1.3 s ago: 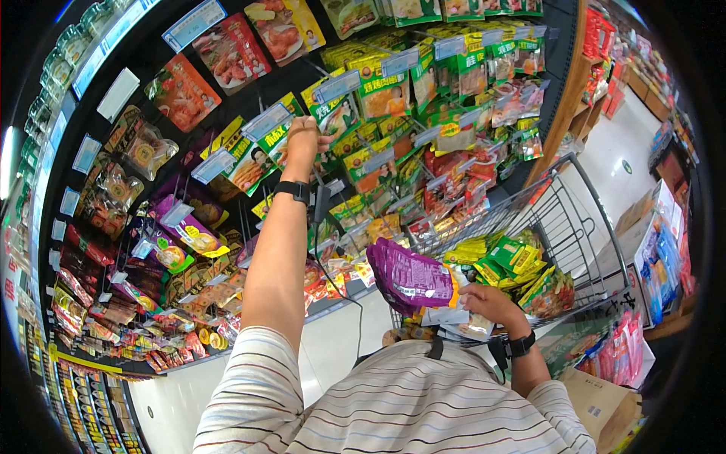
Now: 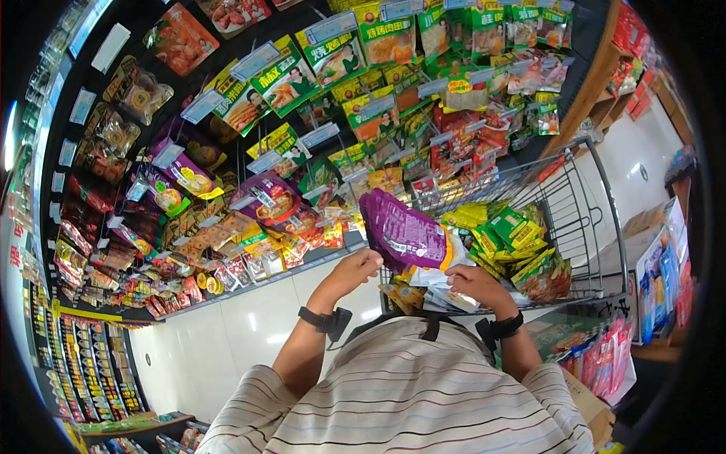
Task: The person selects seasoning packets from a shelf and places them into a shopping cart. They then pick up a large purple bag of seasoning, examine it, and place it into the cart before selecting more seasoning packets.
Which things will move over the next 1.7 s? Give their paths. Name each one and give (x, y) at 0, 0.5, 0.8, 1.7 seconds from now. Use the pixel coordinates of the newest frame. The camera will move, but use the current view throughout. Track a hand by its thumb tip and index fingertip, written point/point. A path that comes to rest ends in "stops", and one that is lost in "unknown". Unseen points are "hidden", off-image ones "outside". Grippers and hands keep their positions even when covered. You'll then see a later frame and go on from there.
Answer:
left hand: (379, 262)/(379, 261) (338, 167)/(337, 163) (359, 177)/(356, 169) (272, 258)/(281, 258)
right hand: (451, 281)/(448, 278) (440, 289)/(439, 286) (432, 298)/(431, 294) (367, 272)/(369, 269)

